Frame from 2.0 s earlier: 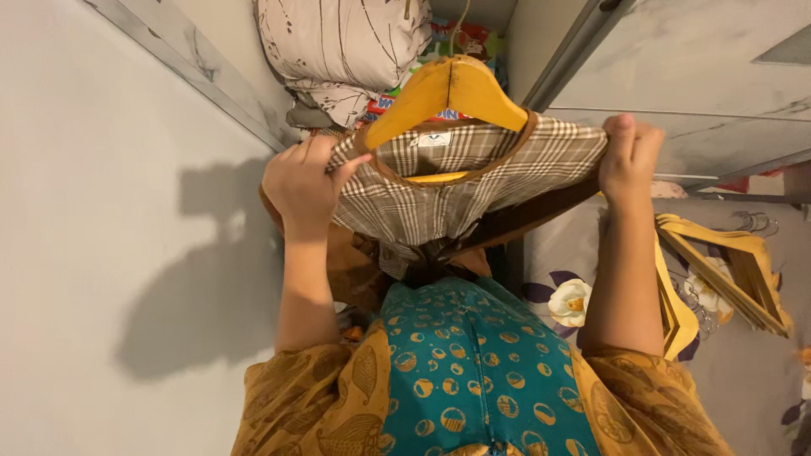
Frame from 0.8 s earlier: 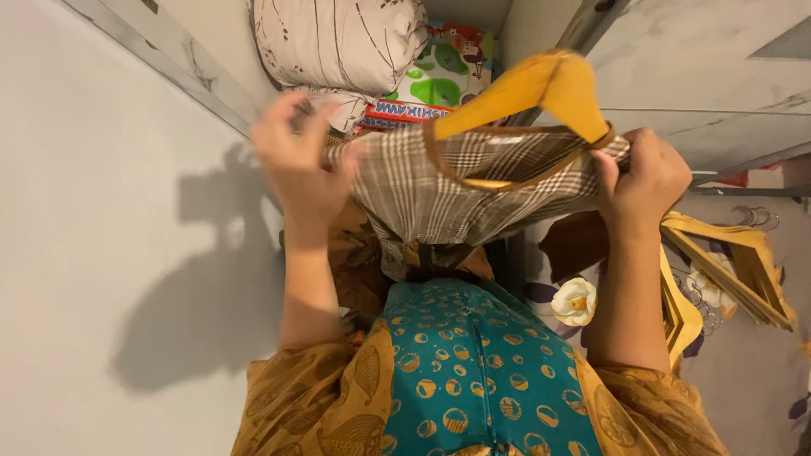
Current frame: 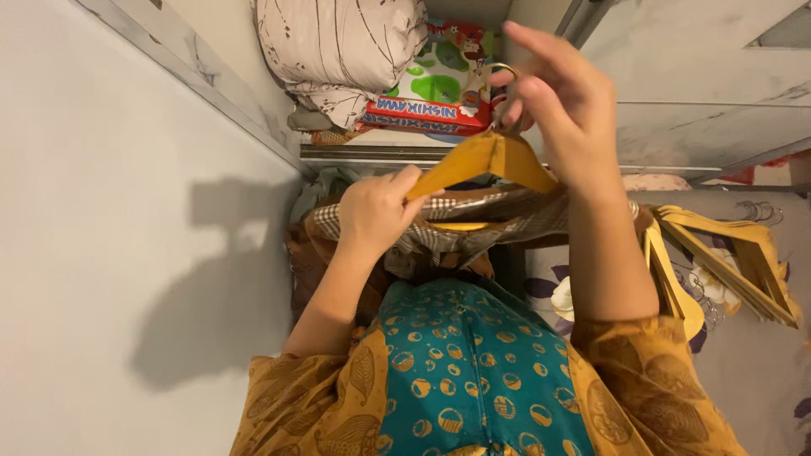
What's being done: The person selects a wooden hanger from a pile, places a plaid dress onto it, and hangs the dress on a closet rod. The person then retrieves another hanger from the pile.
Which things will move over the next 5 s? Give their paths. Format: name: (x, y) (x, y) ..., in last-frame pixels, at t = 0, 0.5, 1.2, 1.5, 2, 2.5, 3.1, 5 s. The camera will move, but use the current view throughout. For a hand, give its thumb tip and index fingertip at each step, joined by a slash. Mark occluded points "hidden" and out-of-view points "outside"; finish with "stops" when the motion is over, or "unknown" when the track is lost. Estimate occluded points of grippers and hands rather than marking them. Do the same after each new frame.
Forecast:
wooden hanger: (492, 155) (480, 144) (448, 102) (491, 77) outside outside outside hidden
brown plaid dress: (450, 244) (449, 242) (434, 233) (439, 225) (442, 194) (431, 151) (427, 103) hidden
left hand: (432, 196)/(410, 185) (428, 188)/(406, 180) (408, 161)/(378, 146) (400, 156)/(362, 126) (343, 109)/(295, 66) (321, 26)/outside outside outside
right hand: (521, 85)/(509, 52) (482, 98)/(489, 62) (528, 158)/(571, 152) (571, 149)/(610, 149) (600, 79)/(653, 78) outside outside unknown

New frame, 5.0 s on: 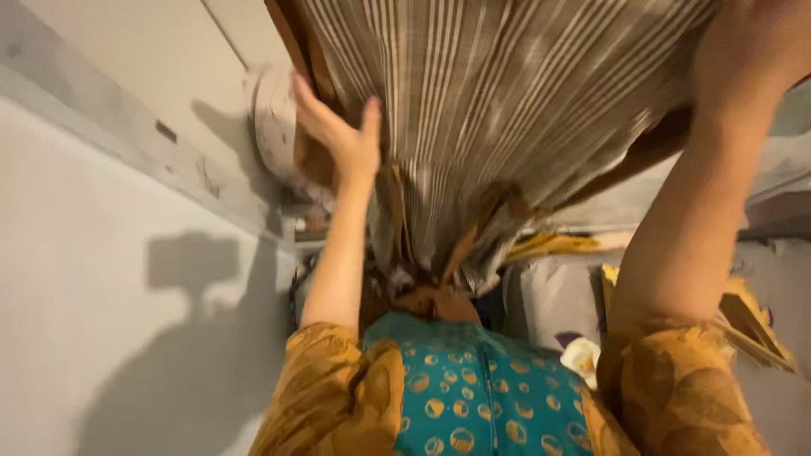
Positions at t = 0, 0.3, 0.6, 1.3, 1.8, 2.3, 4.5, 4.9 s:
brown plaid dress: hidden (487, 155) (533, 161) (469, 201) (463, 147) (476, 127) (477, 145) (481, 115)
left hand: (376, 102)/(299, 80) (407, 150)/(391, 154) (445, 121)/(447, 134) (459, 200)/(468, 191) (405, 108)/(422, 95) (412, 74)/(413, 68) outside outside

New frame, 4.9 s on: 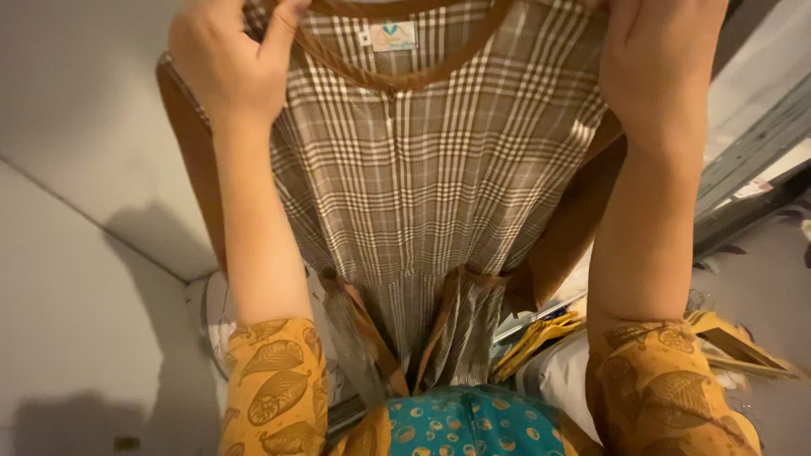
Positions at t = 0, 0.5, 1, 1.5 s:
brown plaid dress: (408, 234) (395, 218) (391, 210) (364, 183)
left hand: (301, 9)/(265, 8) outside outside outside
right hand: outside/(629, 5) outside outside outside

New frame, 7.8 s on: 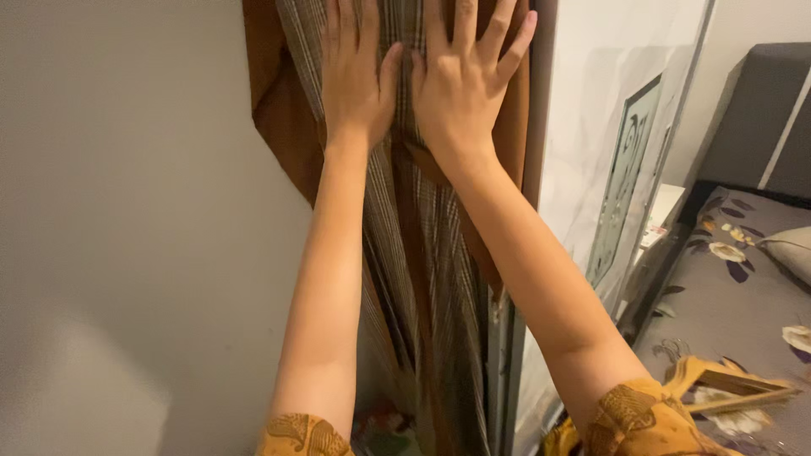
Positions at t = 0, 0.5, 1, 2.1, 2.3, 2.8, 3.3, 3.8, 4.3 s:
brown plaid dress: (412, 190) (411, 221) (409, 254) (410, 209) (436, 210) (429, 219) (412, 241) (416, 248) (420, 251)

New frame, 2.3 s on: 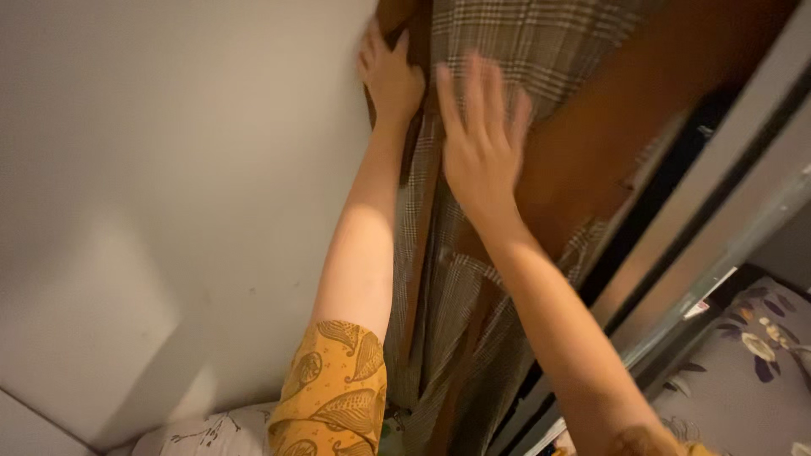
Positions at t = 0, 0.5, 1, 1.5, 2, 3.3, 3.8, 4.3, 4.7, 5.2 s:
brown plaid dress: (507, 190) (495, 198) (480, 217) (477, 225) (478, 228) (488, 229) (483, 227) (480, 219) (471, 218) (470, 224)
left hand: (409, 66)/(402, 28) (406, 54)/(412, 43) (447, 151)/(432, 123) (390, 170)/(379, 150) (376, 182)/(372, 170) (434, 252)/(439, 227) (430, 227)/(432, 204) (438, 214)/(447, 205) (420, 217)/(432, 221) (427, 199)/(406, 186)
right hand: (470, 128)/(456, 79) (445, 77)/(446, 19) (504, 146)/(527, 98) (508, 275)/(551, 232) (522, 285)/(549, 255) (414, 279)/(426, 263) (444, 282)/(446, 253) (447, 217)/(444, 211) (444, 234)/(429, 211) (451, 261)/(451, 245)

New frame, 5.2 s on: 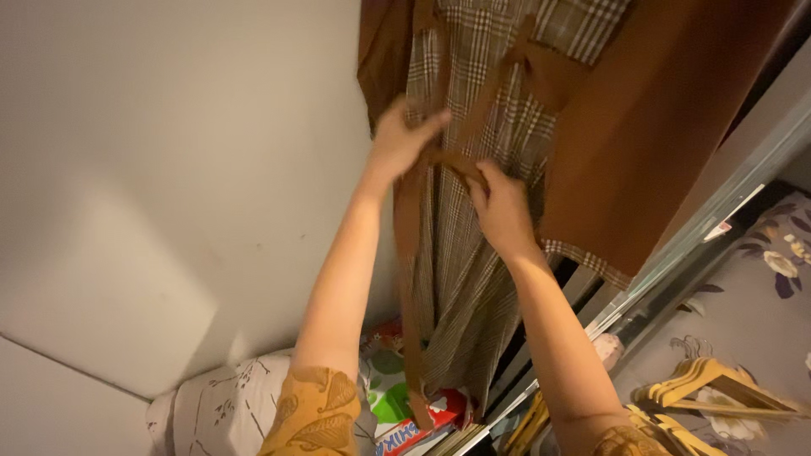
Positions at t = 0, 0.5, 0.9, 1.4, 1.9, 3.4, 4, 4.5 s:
brown plaid dress: (494, 139) (505, 151) (514, 163) (490, 144) (508, 157) (648, 410) stops
left hand: (446, 114)/(422, 103) (435, 4)/(419, 4) (459, 91)/(446, 82) (481, 216)/(461, 179) (506, 222)/(476, 178) outside outside outside
right hand: (474, 182)/(474, 165) (549, 274)/(554, 284) (458, 272)/(478, 235) (469, 203)/(502, 163) (508, 212)/(553, 164) outside/(670, 452) outside outside

